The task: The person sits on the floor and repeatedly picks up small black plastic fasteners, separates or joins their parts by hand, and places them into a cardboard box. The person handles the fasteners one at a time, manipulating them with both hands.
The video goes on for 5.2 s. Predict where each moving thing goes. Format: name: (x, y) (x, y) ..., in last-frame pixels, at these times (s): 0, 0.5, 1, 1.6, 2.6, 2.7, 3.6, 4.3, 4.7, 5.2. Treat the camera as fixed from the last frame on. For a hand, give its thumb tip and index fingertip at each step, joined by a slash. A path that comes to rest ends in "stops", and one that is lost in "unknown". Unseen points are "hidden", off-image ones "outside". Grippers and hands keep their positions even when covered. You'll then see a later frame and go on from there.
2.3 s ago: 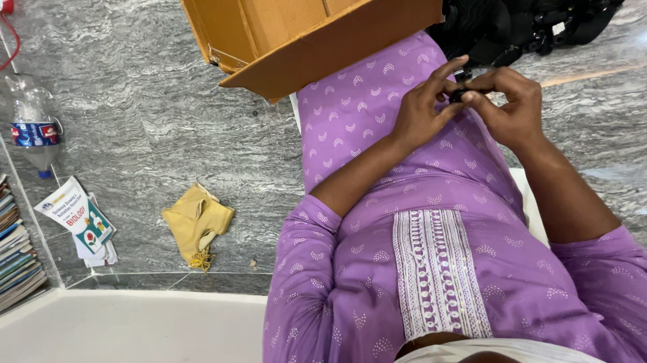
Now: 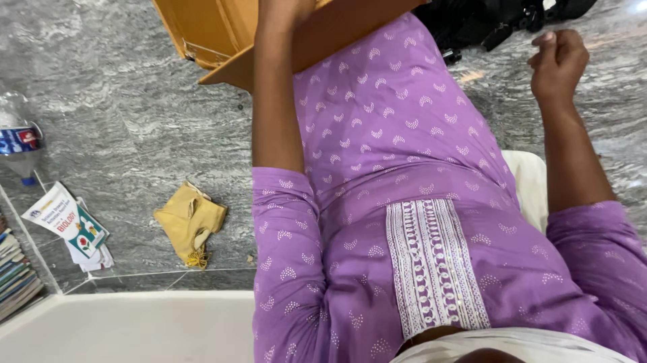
black plastic fastener with white pad: (549, 4) (549, 4) (533, 42) (468, 68) (461, 70) (463, 72) (459, 76) (455, 67) (460, 68) (460, 70)
right hand: (553, 35)/(543, 48) (542, 39)/(550, 14) (528, 50)/(540, 38) (481, 61)/(476, 65) (468, 70)/(465, 61) (470, 69)/(467, 62) (470, 69)/(468, 68) (465, 65)/(463, 61) (468, 66)/(468, 60) (469, 53)/(467, 66)

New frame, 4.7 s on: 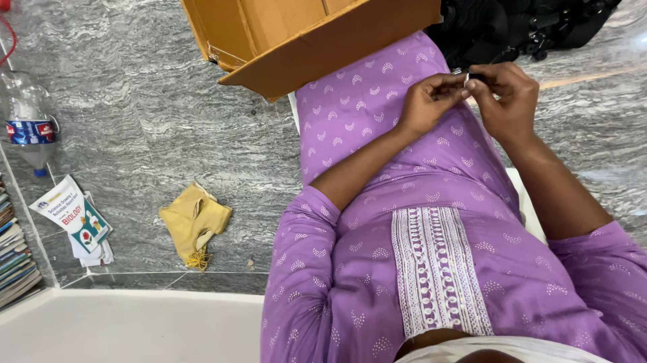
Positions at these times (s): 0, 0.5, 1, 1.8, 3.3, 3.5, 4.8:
black plastic fastener with white pad: (469, 79) (469, 82) (469, 80) (465, 82) (465, 79) (463, 78) (317, 1)
left hand: (465, 93)/(467, 76) (466, 93)/(467, 81) (456, 84)/(463, 78) (454, 83)/(459, 83) (463, 91)/(465, 61) (466, 96)/(463, 61) outside
right hand: (476, 78)/(476, 72) (477, 66)/(475, 79) (465, 83)/(472, 71) (479, 69)/(480, 79) (475, 76)/(475, 81) (477, 71)/(479, 82) (543, 64)/(540, 63)

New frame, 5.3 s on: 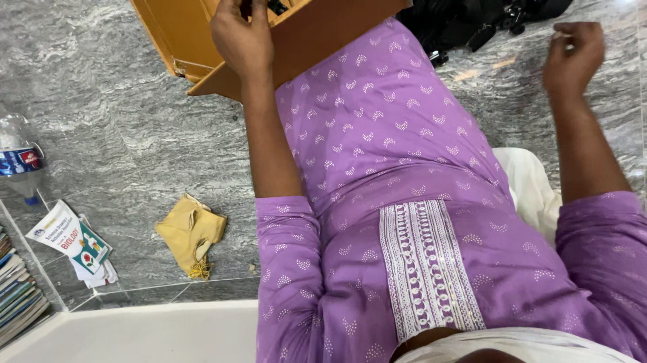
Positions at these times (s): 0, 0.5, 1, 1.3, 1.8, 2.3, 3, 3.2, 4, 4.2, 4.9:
black plastic fastener with metal nut: hidden hidden hidden (560, 2) (466, 55) (454, 60) (459, 69) (462, 59) stops
left hand: outside outside (389, 45)/(375, 19) (452, 79)/(452, 51) (452, 66)/(454, 42) (444, 65)/(452, 42) (453, 76)/(454, 45) (454, 71)/(457, 52) (449, 67)/(453, 55) stops
right hand: (557, 43)/(554, 31) (614, 44)/(643, 37) outside (554, 11)/outside (472, 67)/(481, 44) (462, 68)/(470, 56) (465, 58)/(464, 58) (471, 54)/(469, 53) (466, 59)/(469, 53) (466, 56)/(466, 51) (462, 63)/(463, 55)

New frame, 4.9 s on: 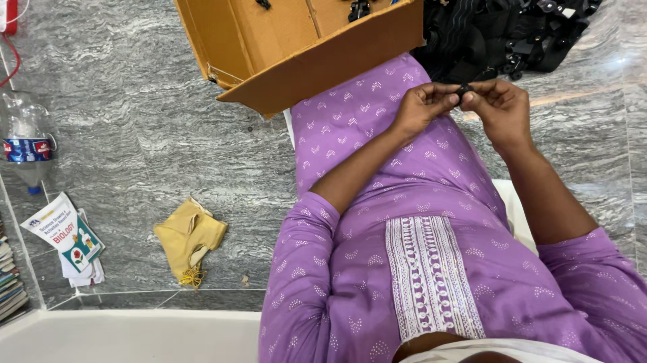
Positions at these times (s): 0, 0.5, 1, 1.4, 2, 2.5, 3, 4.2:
black plastic fastener with metal nut: (463, 93) (464, 94) (469, 95) (461, 98) (446, 99) (456, 98) (455, 96) (460, 105)
left hand: (453, 98)/(457, 88) (461, 102)/(456, 78) (410, 71)/(383, 52) (459, 113)/(460, 90) (440, 95)/(443, 90) (448, 101)/(450, 85) (446, 100)/(449, 93) (451, 106)/(456, 95)
right hand: (467, 95)/(468, 89) (473, 90)/(482, 82) (474, 90)/(482, 81) (465, 101)/(467, 86) (448, 111)/(449, 93) (455, 107)/(457, 87) (452, 102)/(463, 99) (448, 108)/(458, 98)

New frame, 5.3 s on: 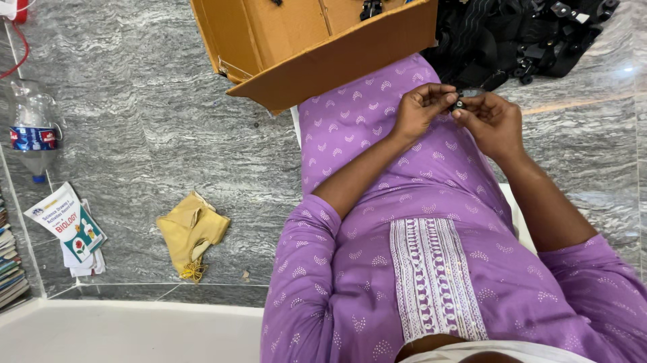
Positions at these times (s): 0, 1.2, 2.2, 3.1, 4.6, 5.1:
left hand: (450, 98)/(453, 90) (451, 102)/(455, 88) (454, 104)/(456, 92) (345, 4)/(331, 13) (453, 100)/(463, 95) (462, 108)/(464, 97)
right hand: (458, 112)/(462, 102) (456, 106)/(471, 106) (461, 105)/(476, 99) (571, 54)/(568, 44) (461, 103)/(468, 90) (472, 91)/(476, 100)

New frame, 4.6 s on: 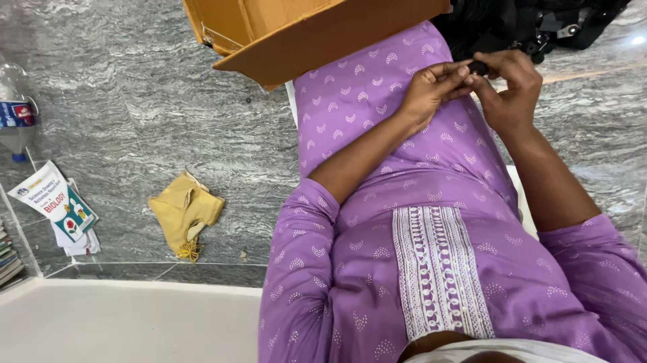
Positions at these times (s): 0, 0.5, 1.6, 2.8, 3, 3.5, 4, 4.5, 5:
small black plastic fastener: (478, 69) (471, 70) (341, 6) hidden hidden hidden hidden hidden hidden
black plastic buckle fastener: hidden hidden hidden (545, 58) (525, 54) (480, 64) stops
left hand: (461, 70)/(472, 65) (471, 80)/(473, 67) outside outside (474, 51)/(474, 21) (474, 75)/(480, 51) (471, 69)/(480, 46) (469, 66)/(479, 47) (473, 71)/(480, 52)
right hand: (470, 74)/(479, 59) (482, 60)/(486, 71) (570, 52)/(573, 46) (532, 68)/(557, 50) (517, 68)/(543, 47) (485, 76)/(492, 54) (497, 69)/(499, 54) (502, 64)/(506, 50) (494, 68)/(498, 54)

